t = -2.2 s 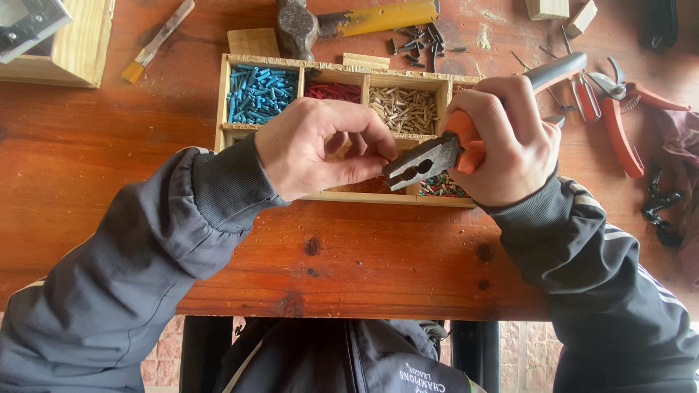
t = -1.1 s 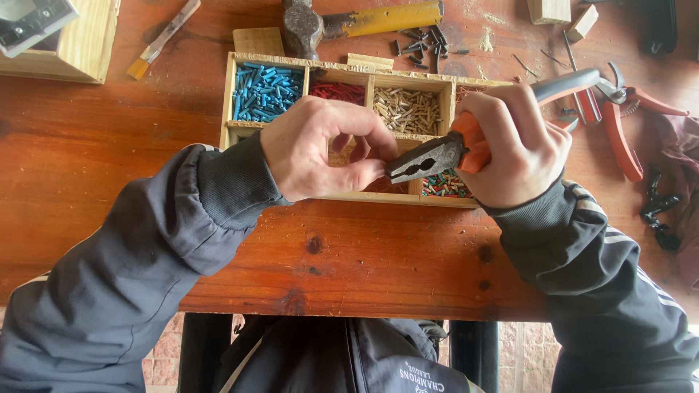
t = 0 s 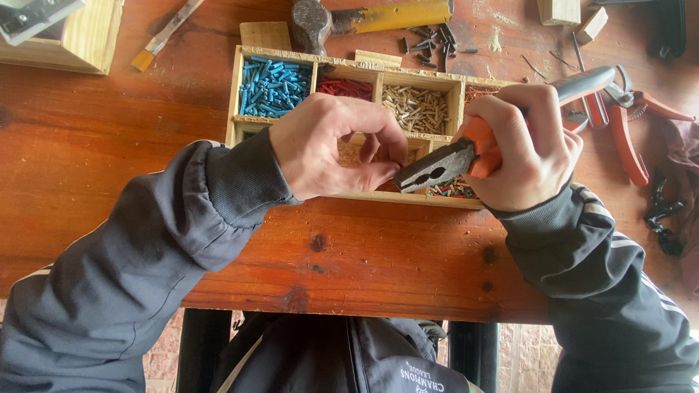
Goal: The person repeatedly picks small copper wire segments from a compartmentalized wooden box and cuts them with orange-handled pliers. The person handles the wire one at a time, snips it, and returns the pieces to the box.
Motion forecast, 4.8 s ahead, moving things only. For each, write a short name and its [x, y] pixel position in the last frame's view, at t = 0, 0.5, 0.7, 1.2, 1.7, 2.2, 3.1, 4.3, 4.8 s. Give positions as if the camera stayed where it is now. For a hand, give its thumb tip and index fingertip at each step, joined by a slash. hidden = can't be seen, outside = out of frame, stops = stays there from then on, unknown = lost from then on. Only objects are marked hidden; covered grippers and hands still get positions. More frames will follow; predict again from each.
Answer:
orange-handled pliers: [478, 147] [470, 151] [486, 136] [514, 115] [519, 115] [602, 78] [575, 81] [553, 116] [451, 153]
short red wire segment: [401, 168] [402, 168] [401, 163] [400, 145] hidden hidden hidden hidden hidden
short red wire segment: hidden hidden hidden hidden hidden hidden hidden [444, 159] [412, 182]
left hand: [397, 172]/[398, 165] [396, 170]/[398, 162] [400, 165]/[402, 160] [394, 146]/[391, 144] [351, 65]/[353, 81] [448, 156]/[432, 168] [450, 153]/[442, 169] [429, 157]/[433, 156] [395, 172]/[404, 164]
right hand: [490, 134]/[472, 110] [474, 124]/[474, 114] [511, 131]/[493, 108] [513, 141]/[512, 91] [514, 136]/[511, 94] [565, 86]/[573, 70] [549, 93]/[557, 74] [536, 108]/[550, 85] [461, 154]/[450, 117]

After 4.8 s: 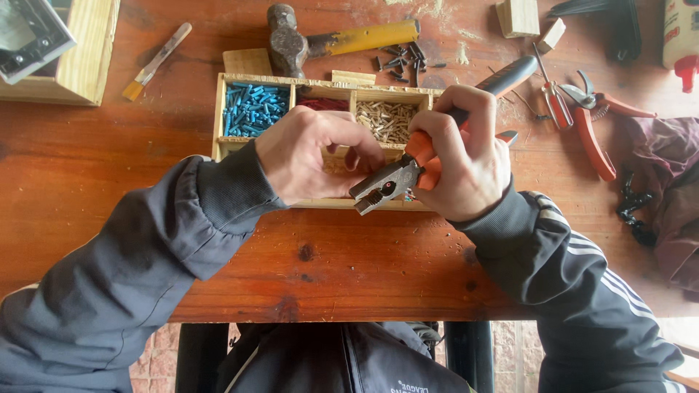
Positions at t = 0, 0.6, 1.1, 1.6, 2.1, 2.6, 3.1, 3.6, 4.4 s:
short red wire segment: [388, 189] [392, 187] [382, 187] [387, 192] [387, 187] [387, 185] [400, 174] [399, 172] hidden
left hand: [372, 181]/[379, 173] [375, 192]/[385, 174] [370, 181]/[384, 174] [369, 191]/[382, 181] [372, 189]/[382, 177] [368, 183]/[378, 178] [329, 98]/[327, 96] [330, 101]/[327, 99] [374, 188]/[388, 163]
right hand: [434, 160]/[420, 127] [425, 132]/[422, 135] [411, 155]/[426, 131] [410, 176]/[425, 156] [406, 184]/[425, 155] [410, 147]/[436, 159] [427, 152]/[438, 148] [422, 151]/[441, 148] [440, 138]/[444, 158]

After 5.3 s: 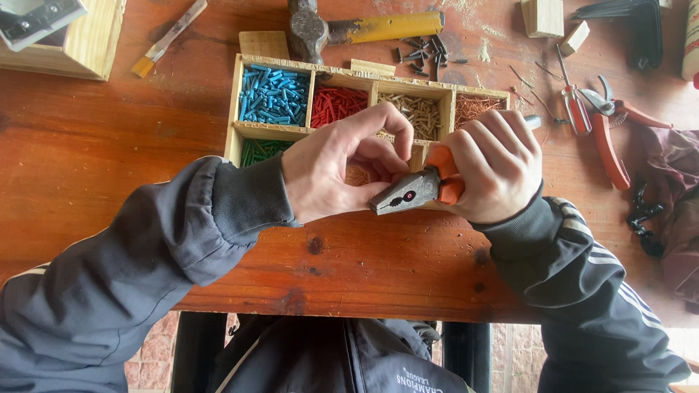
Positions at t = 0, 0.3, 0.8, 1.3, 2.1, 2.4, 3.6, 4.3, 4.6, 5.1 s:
orange-handled pliers: [446, 176] [444, 175] [446, 174] [450, 167] [456, 156] [446, 158] [443, 154] [443, 159] [440, 161] [435, 165]
short red wire segment: [410, 196] [409, 195] [412, 197] [416, 185] [421, 166] [406, 167] [400, 174] [404, 184] [406, 189] hidden
left hand: [400, 201]/[401, 159] [400, 197]/[389, 160] [397, 194]/[384, 162] [377, 174]/[370, 156] [377, 157]/[385, 141] [393, 162]/[404, 133] [389, 193]/[411, 129] [389, 206]/[414, 137] [387, 209]/[405, 141] [393, 206]/[404, 147]
right hand: [430, 178]/[450, 160] [413, 170]/[451, 157] [403, 171]/[450, 150] [433, 149]/[455, 143] [434, 150]/[462, 134] [422, 151]/[458, 137] [467, 154]/[447, 110] [471, 135]/[428, 104] [477, 115]/[415, 88] [418, 134]/[417, 95]

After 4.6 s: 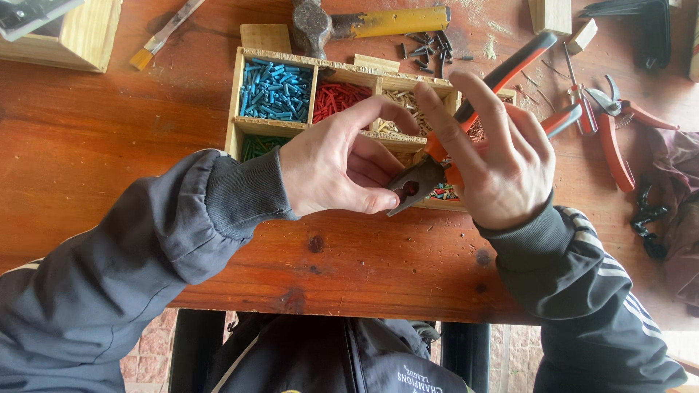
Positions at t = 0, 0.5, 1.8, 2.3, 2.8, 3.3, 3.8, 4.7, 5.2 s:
orange-handled pliers: [447, 160] [441, 165] [442, 168] [437, 172] [444, 166] [487, 140] [477, 144] [482, 145] [484, 145]
short red wire segment: [411, 188] hidden hidden hidden hidden [397, 169] [397, 174] [384, 105] hidden
left hand: [391, 208]/[411, 139] [397, 206]/[410, 146] [401, 200]/[403, 159] [397, 203]/[398, 146] [379, 200]/[400, 159] [379, 173]/[387, 133] [395, 188]/[396, 135] [378, 119]/[380, 106] [356, 86]/[352, 81]
right hand: [485, 114]/[423, 85] [425, 133]/[425, 92] [442, 119]/[417, 97] [428, 128]/[418, 101] [456, 108]/[433, 94] [513, 146]/[485, 78] [487, 136]/[469, 87] [504, 147]/[471, 96] [493, 153]/[477, 92]

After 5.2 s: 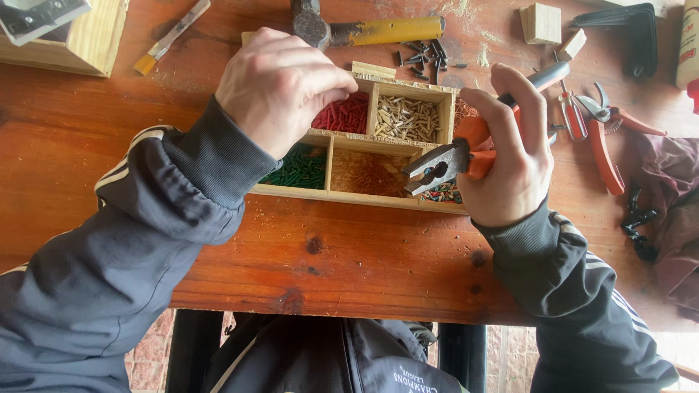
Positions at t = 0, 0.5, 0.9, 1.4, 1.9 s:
orange-handled pliers: [476, 147] [577, 101] [580, 84] [576, 81] [575, 80]
left hand: [353, 91]/[349, 86] [374, 123]/[385, 123] [439, 167]/[422, 178] [466, 169]/[456, 190] [462, 167]/[452, 187]
right hand: [485, 156]/[469, 97] [557, 85]/[557, 91] [552, 64]/[546, 73] [551, 60]/[538, 68] [547, 61]/[537, 70]

